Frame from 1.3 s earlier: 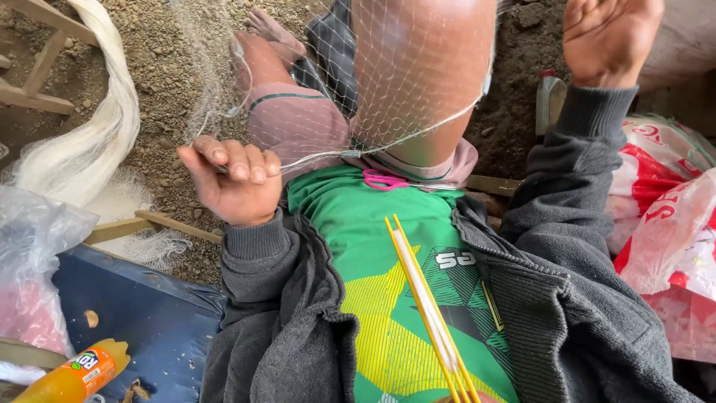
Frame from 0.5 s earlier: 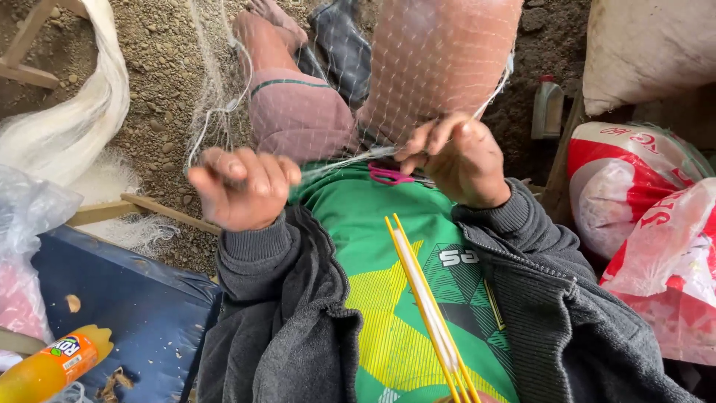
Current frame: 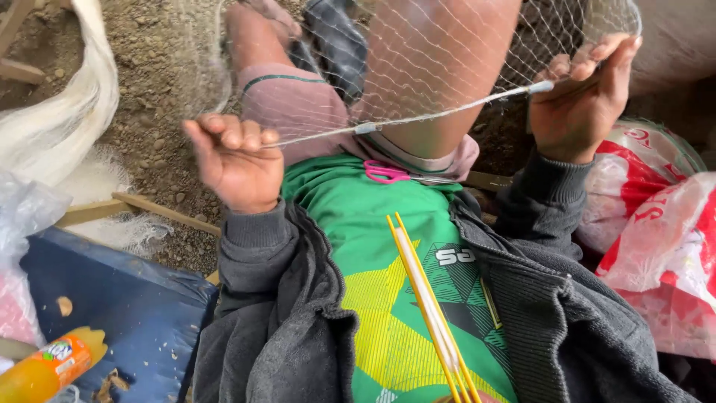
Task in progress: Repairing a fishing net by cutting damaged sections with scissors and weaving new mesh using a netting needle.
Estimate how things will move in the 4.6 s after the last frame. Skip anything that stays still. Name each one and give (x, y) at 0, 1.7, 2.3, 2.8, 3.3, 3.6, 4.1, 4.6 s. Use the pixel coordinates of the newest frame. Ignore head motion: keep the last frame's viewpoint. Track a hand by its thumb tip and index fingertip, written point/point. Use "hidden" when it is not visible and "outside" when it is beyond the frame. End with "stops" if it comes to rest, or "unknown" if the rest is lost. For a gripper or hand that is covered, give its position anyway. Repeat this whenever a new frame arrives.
white mesh fishing net: (386, 62) (392, 63) (389, 70) (379, 65) (357, 73) (348, 70) (378, 83) (393, 65)
left hand: (189, 128)/(217, 131) (202, 110)/(227, 107) (182, 119)/(206, 114) (183, 123)/(214, 126) (185, 137)/(212, 129) (192, 150)/(226, 144) (245, 169)/(287, 180) (223, 139)/(252, 154)
right hand: (629, 43)/(594, 57) (585, 34)/(581, 61) (619, 22)/(609, 45) unknown

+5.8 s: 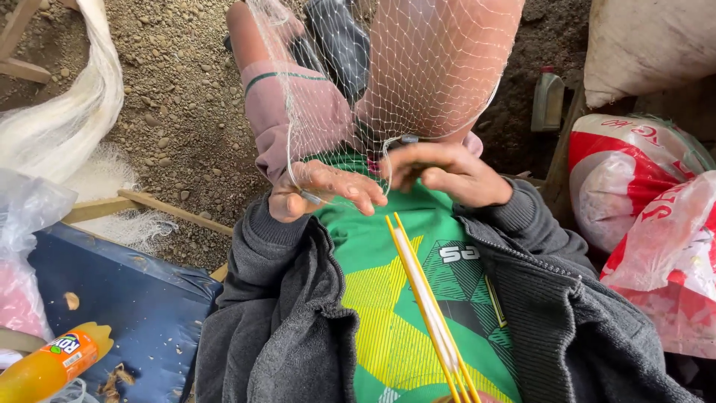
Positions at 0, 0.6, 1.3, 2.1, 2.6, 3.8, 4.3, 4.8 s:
white mesh fishing net: (380, 78) (377, 88) (387, 60) (383, 51) (351, 64) (433, 54) (443, 66) (452, 57)
pink-handled scissors: (375, 169) (375, 169) (375, 169) (375, 169) (375, 169) (375, 169) (433, 166) (413, 170)
left hand: (291, 207)/(357, 195) (228, 152)/(264, 166) (207, 148)/(234, 146) (193, 143)/(217, 147) (201, 159)/(214, 153) (304, 89)/(331, 106) (392, 181)/(408, 172) (376, 184)/(387, 166)
right hand: (430, 179)/(389, 169) (512, 134)/(481, 141) outside/(657, 7) outside (457, 188)/(408, 179) (549, 67)/(525, 76) (558, 62)/(533, 74) (541, 60)/(521, 80)

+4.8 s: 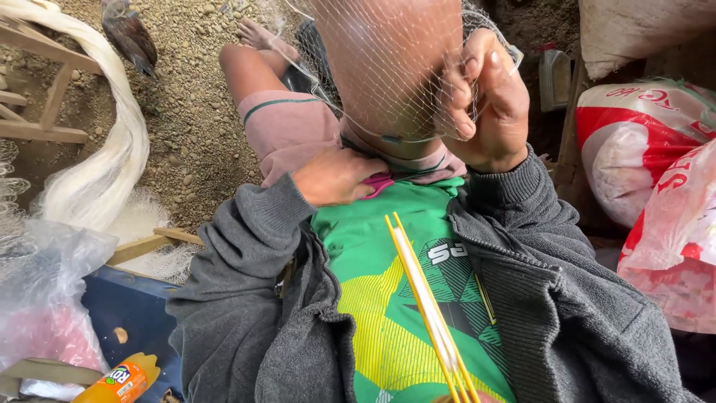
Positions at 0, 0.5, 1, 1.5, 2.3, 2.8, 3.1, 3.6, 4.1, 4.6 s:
white mesh fishing net: (403, 67) (403, 63) (401, 62) (403, 57) (400, 58) (403, 52) stops
pink-handled scissors: (386, 179) (349, 216) (331, 138) (337, 125) (336, 122) (333, 122) (333, 122) (336, 131) (335, 128) (331, 123)
left hand: (371, 193)/(381, 175) (329, 245)/(343, 211) (318, 144)/(305, 121) (307, 123)/(308, 111) (317, 121)/(314, 104) (320, 124)/(316, 104) (313, 121)/(317, 107) (309, 131)/(322, 116) (321, 129)/(313, 106) (315, 121)/(310, 101)
right hand: (488, 55)/(475, 77) (438, 120)/(397, 75) (444, 124)/(410, 82) (434, 132)/(404, 96) (438, 131)/(407, 91) (432, 130)/(411, 91) (427, 131)/(408, 95) (429, 133)/(410, 100) (427, 141)/(405, 99) (428, 145)/(404, 100)

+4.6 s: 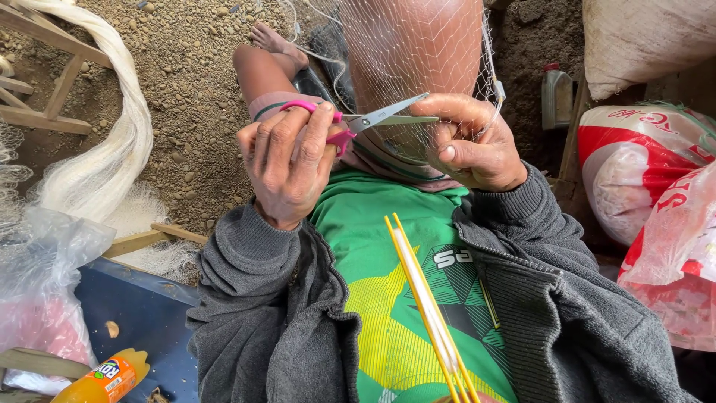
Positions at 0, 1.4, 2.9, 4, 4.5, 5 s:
white mesh fishing net: (423, 62) (423, 59) (422, 63) (422, 76) (421, 89) (419, 110)
pink-handled scissors: (359, 123) (359, 121) (381, 183) (389, 185) (334, 226) (337, 183)
left hand: (335, 122)/(334, 102) (334, 118)/(335, 104) (369, 187)/(365, 164) (378, 197)/(385, 177) (320, 254)/(344, 216) (353, 219)/(348, 177)
right hand: (442, 153)/(420, 107) (434, 154)/(417, 110) (486, 94)/(472, 95) (524, 81)/(510, 28) (474, 167)/(461, 82) (427, 188)/(415, 168)

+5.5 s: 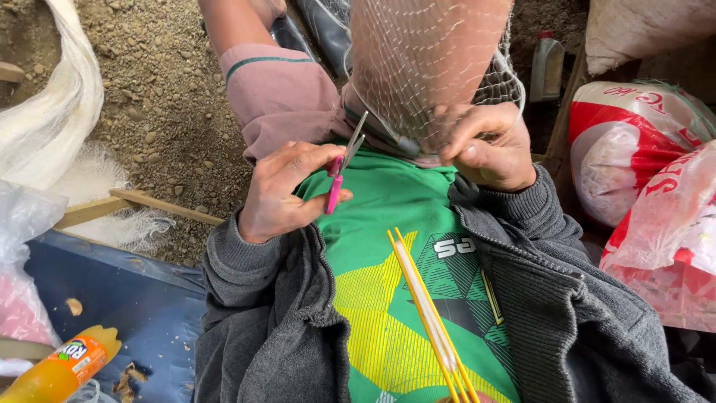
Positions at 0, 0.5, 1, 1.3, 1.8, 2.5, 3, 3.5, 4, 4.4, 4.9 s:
white mesh fishing net: (425, 67) (432, 64) (419, 76) (414, 78) stops
pink-handled scissors: (342, 163) (365, 150) (365, 160) (359, 157) (360, 154) (350, 156) (357, 154) (349, 151) (348, 151) (361, 160) (356, 150)
left hand: (352, 190)/(344, 151) (355, 158)/(356, 128) (347, 158)/(346, 135) (341, 152)/(338, 134) (338, 146)/(342, 136) (339, 152)/(327, 131) (341, 152)/(335, 134) (337, 152)/(327, 132) (337, 152)/(325, 132) (344, 156)/(338, 138) (336, 149)/(330, 132)
right hand: (463, 155)/(448, 155) (474, 153)/(456, 103) (425, 171)/(418, 150) (426, 165)/(414, 149) (423, 163)/(407, 150) (426, 153)/(413, 137) (424, 150)/(415, 146) (419, 169)/(410, 161) (414, 163)/(411, 154) (415, 159)/(406, 154) (412, 158)/(400, 144)

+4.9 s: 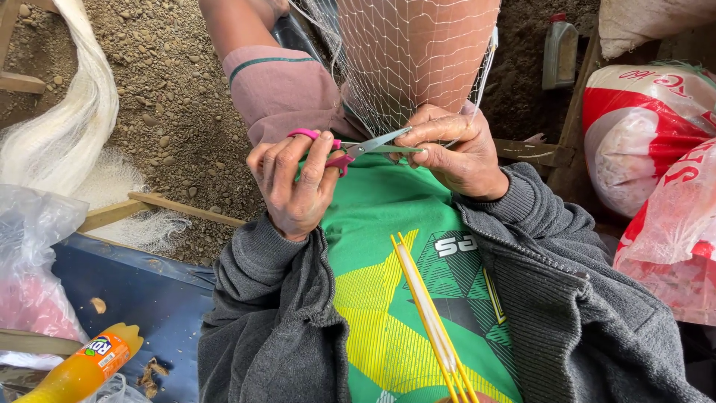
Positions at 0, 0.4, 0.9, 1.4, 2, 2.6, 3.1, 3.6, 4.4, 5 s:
white mesh fishing net: (414, 67) (415, 68) (414, 66) (414, 66) (414, 65) (418, 62) (424, 47) (412, 50) (381, 68) (412, 48)
pink-handled scissors: (357, 150) (353, 148) (351, 148) (351, 151) (351, 151) (376, 183) (393, 167) (400, 165) stops
yellow netting needle: (433, 318) (433, 318) (433, 318) (433, 318) (433, 318) (433, 318) (433, 318) (442, 323) (321, 199) (339, 128)
left hand: (338, 150)/(330, 133) (334, 148)/(326, 132) (331, 146)/(325, 133) (320, 146)/(331, 136) (317, 148)/(334, 139) (361, 178)/(365, 167) (384, 160)/(385, 161) (472, 349)/(500, 350) (325, 186)/(349, 175) (316, 118)/(349, 92)
right hand: (416, 156)/(403, 142) (411, 154)/(400, 137) (411, 152)/(400, 135) (411, 155)/(400, 138) (410, 155)/(399, 141) (446, 128)/(430, 112) (508, 83)/(470, 73) (534, 51)/(482, 29) (456, 100)/(411, 74) (466, 104)/(441, 51)

